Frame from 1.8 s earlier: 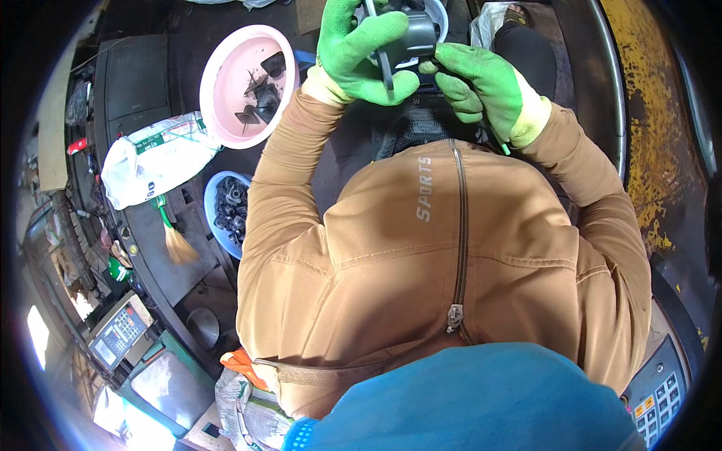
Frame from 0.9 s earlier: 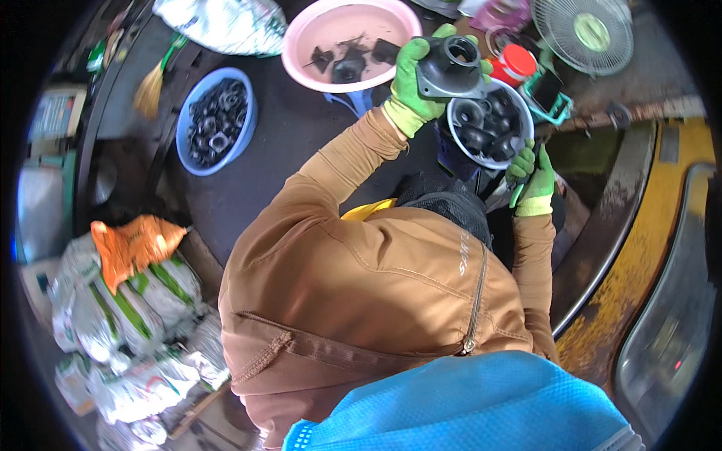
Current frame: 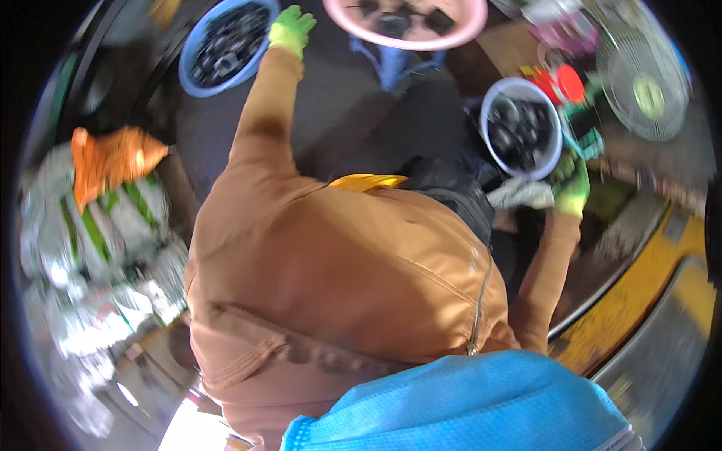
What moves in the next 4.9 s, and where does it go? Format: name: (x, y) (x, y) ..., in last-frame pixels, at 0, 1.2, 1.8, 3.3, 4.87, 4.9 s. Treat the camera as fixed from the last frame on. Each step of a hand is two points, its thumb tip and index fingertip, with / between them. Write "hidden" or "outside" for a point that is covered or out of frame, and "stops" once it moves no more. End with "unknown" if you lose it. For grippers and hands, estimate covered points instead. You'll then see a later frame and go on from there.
black plastic horn with square flange: hidden hidden hidden (574, 189) (578, 208) (577, 208)
green-handled trimming knife: (562, 180) (549, 193) hidden hidden hidden hidden
left hand: (308, 19)/(301, 14) (553, 146)/(570, 121) (601, 144)/(607, 142) (574, 205)/(587, 178) (572, 227)/(596, 209) (570, 228)/(594, 210)
right hand: (580, 154)/(569, 148) (580, 160)/(574, 153) (569, 170)/(564, 157) (559, 177)/(572, 163) (546, 196)/(566, 180) (542, 198)/(560, 181)

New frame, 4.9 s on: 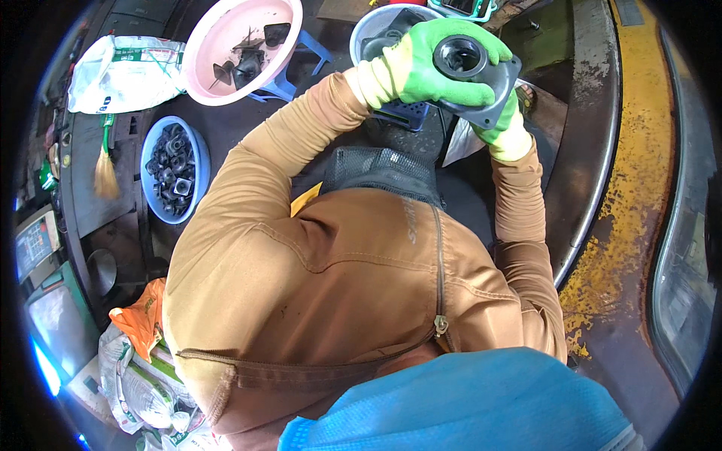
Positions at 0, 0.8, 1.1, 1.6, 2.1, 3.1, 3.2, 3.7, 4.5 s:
black plastic horn with square flange: (472, 70) (468, 44) (475, 55) (455, 81) (469, 46) (449, 89) outside (448, 38) (403, 63)
green-handled trimming knife: hidden hidden hidden hidden hidden hidden (465, 78) (476, 95) hidden
left hand: (485, 97)/(494, 53) (485, 71)/(485, 21) (490, 78)/(493, 34) (456, 111)/(489, 87) (489, 75)/(494, 18) (424, 112)/(482, 100) (460, 15)/outside (456, 51)/(445, 6) (397, 10)/(438, 25)
right hand: (443, 94)/(446, 61) (441, 52)/(458, 16) (448, 52)/(459, 29) (435, 109)/(429, 66) (434, 66)/(447, 27) (449, 116)/(403, 120) (482, 44)/(444, 65) (480, 39)/(464, 31) (454, 59)/(447, 42)

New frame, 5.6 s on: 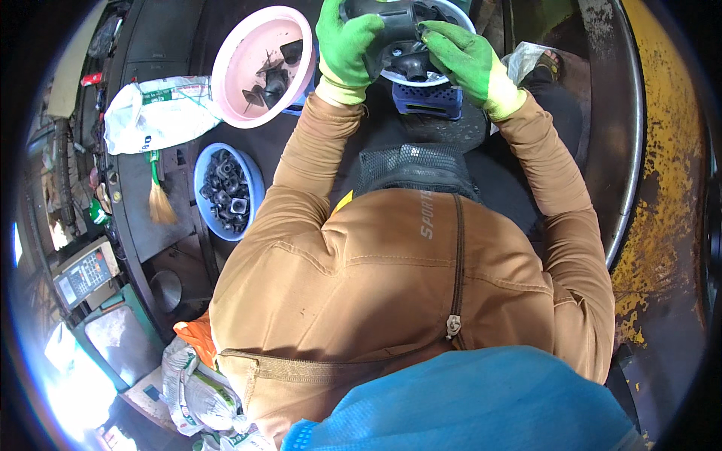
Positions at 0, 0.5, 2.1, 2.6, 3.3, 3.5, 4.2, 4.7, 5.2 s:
black plastic horn with square flange: (386, 23) (399, 28) (317, 177) hidden hidden hidden hidden hidden hidden
black plastic horn with square flange: hidden hidden hidden hidden hidden hidden (428, 24) (425, 17) (452, 29)
green-handled trimming knife: hidden (476, 124) (480, 13) (483, 21) (508, 27) (516, 33) (466, 74) hidden hidden
left hand: (373, 16)/outside (414, 57)/outside (327, 188)/(320, 183) (238, 187)/(233, 179) (357, 37)/(370, 41) (393, 37)/(392, 23) (427, 61)/(424, 49) (447, 17)/outside (486, 39)/outside
right hand: (425, 44)/(415, 36) (430, 44)/(409, 55) outside outside outside (525, 4)/(503, 3) (448, 10)/(436, 9) (437, 33)/(437, 13) (433, 25)/(430, 4)

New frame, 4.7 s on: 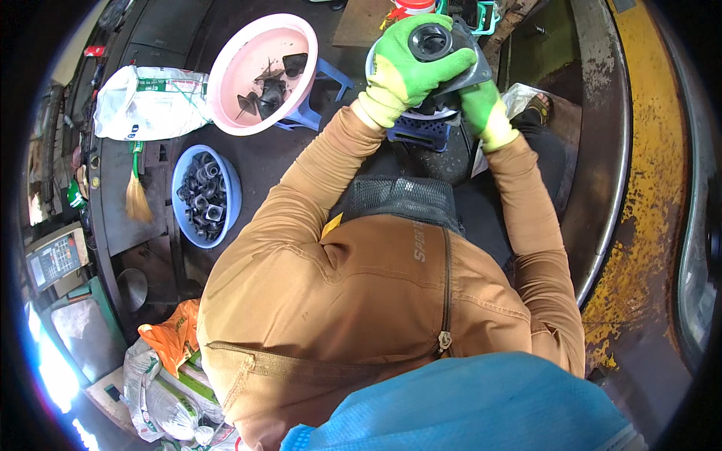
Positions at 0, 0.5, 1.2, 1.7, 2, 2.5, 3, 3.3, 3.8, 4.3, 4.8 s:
black plastic horn with square flange: (444, 56) (472, 75) (447, 103) (474, 73) (467, 81) (447, 117) (471, 75) (459, 91) (455, 94) (475, 74) (454, 104)
left hand: (466, 60)/(449, 31) (501, 89)/(474, 41) (429, 131)/(477, 107) (494, 93)/(478, 49) (489, 107)/(492, 63) (420, 148)/(483, 123) (489, 94)/(485, 51) (470, 121)/(485, 77) (433, 127)/(490, 87) (491, 94)/(481, 48) (452, 131)/(477, 93)
right hand: (447, 71)/(449, 51) (452, 66)/(452, 45) (441, 101)/(438, 66) (451, 76)/(460, 46) (437, 98)/(448, 54) (440, 108)/(431, 73) (446, 79)/(458, 45) (434, 113)/(438, 65) (431, 99)/(424, 63) (460, 76)/(461, 48) (431, 133)/(428, 81)

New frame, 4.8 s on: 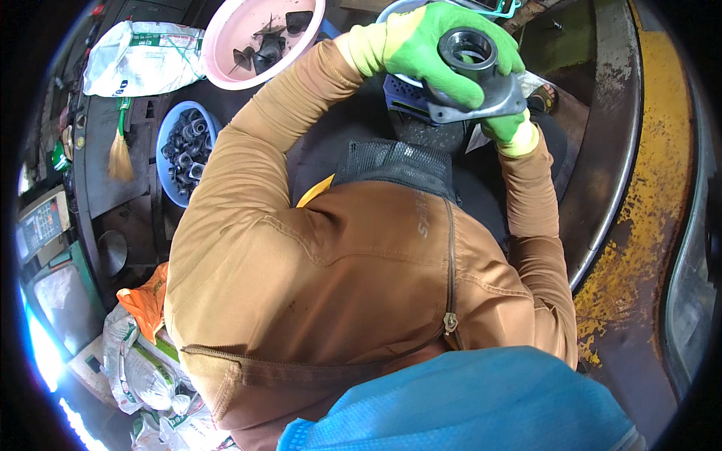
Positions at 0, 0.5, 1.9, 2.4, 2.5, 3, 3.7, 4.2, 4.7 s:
black plastic horn with square flange: (474, 72) outside (416, 62) (410, 36) (411, 32) (426, 14) (425, 29) (313, 19) (254, 165)
green-handled trimming knife: hidden (500, 61) hidden hidden hidden hidden (521, 94) (496, 56) (493, 64)
left hand: (467, 100)/(499, 66) (462, 11)/outside (423, 17)/(470, 57) outside outside (423, 14)/outside (427, 67)/(455, 14) (277, 21)/(287, 11) (258, 178)/(252, 174)
right hand: (442, 100)/(447, 47) (530, 27)/(491, 20) (470, 62)/(463, 52) (461, 50)/(456, 29) (460, 54)/(456, 37) (456, 47)/(441, 33) (547, 39)/(539, 47) (497, 23)/(475, 25) (481, 27)/(467, 35)

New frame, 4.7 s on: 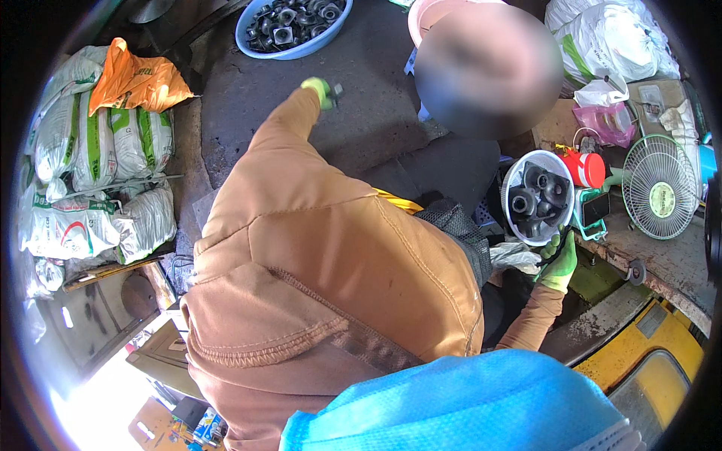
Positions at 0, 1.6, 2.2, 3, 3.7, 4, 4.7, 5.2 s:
black plastic horn with square flange: hidden (542, 183) (575, 225) (577, 275) (557, 271) (558, 262) (515, 181) (559, 228)
worn yellow sliding machine door with window: (637, 378) (637, 378) (637, 378) (637, 378) (637, 378) (637, 378) (549, 450) (607, 398)
left hand: (326, 105)/(325, 96) (524, 171)/(540, 163) (570, 237)/(590, 217) (572, 291)/(594, 268) (545, 279)/(565, 280) (557, 249)/(567, 270) (525, 163)/(532, 181) (574, 208)/(575, 239)
right hand: (574, 233)/(562, 226) (581, 249)/(576, 242) (582, 242)/(581, 226) (566, 253)/(582, 247) (527, 256)/(552, 241) (534, 252)/(532, 238) outside outside

